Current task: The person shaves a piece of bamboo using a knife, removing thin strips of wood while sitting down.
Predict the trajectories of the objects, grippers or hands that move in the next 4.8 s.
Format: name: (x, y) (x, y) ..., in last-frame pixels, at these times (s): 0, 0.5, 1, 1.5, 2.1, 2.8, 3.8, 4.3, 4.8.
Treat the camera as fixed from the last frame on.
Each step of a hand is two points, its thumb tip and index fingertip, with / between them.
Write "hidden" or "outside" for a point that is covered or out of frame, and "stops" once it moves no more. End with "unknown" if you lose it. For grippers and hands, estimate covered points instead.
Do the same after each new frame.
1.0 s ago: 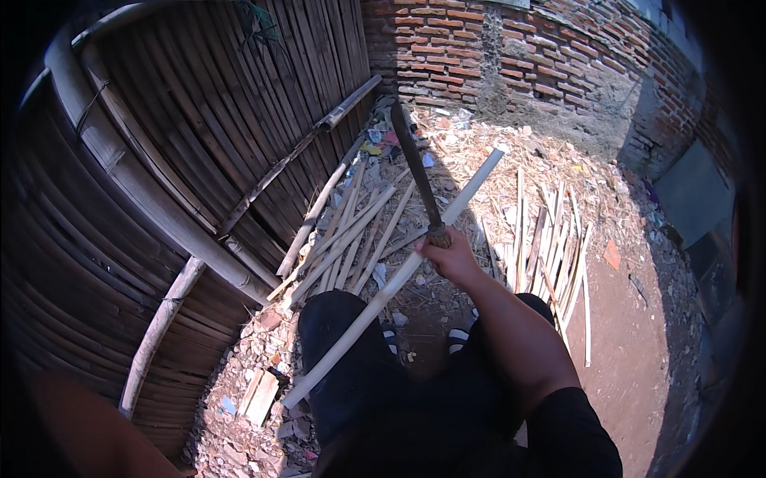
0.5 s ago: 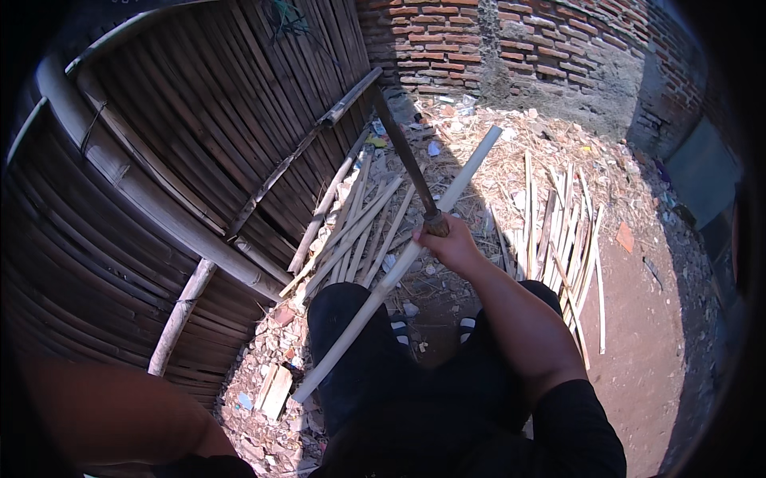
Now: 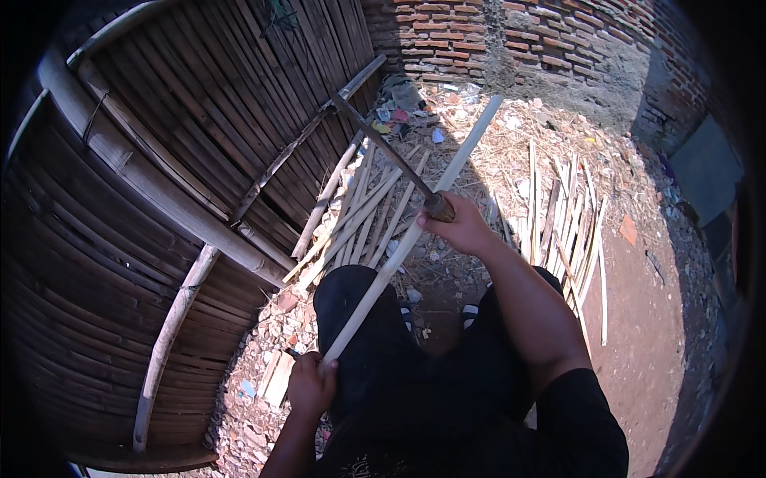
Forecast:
long pale bamboo strip: (409, 240) (400, 243) (402, 245) (405, 236) (411, 227) (396, 206) (411, 221) (399, 220) (394, 217)
machete with wooden handle: (396, 159) (383, 266) (373, 280) (378, 272) (378, 250) (426, 185) (385, 240) (369, 261) (370, 256)
left hand: (335, 364)/(319, 361) (331, 358)/(320, 367) (330, 359)/(319, 370) (333, 347)/(323, 362) (350, 323)/(335, 338) (349, 317)/(338, 331) (351, 314)/(336, 330) (346, 314)/(331, 332) (344, 314)/(331, 332)
right hand: (418, 221)/(424, 211) (445, 268)/(440, 249) (435, 268)/(432, 253) (444, 266)/(438, 249) (440, 250)/(439, 235) (454, 219)/(460, 207) (446, 243)/(447, 231) (436, 249)/(435, 236) (438, 253)/(434, 239)

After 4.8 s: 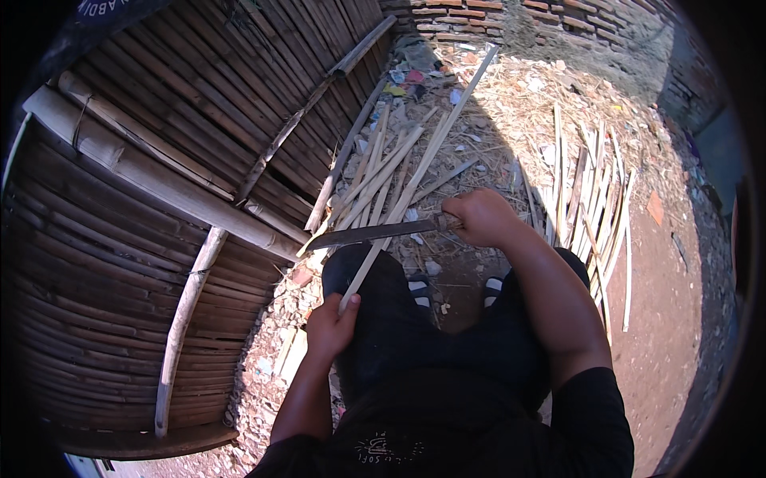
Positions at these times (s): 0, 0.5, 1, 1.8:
machete with wooden handle: (384, 232) (417, 167) (447, 138) (420, 166)
right hand: (459, 228)/(454, 213) (478, 201)/(477, 184) (488, 183)/(492, 171) (475, 198)/(481, 185)

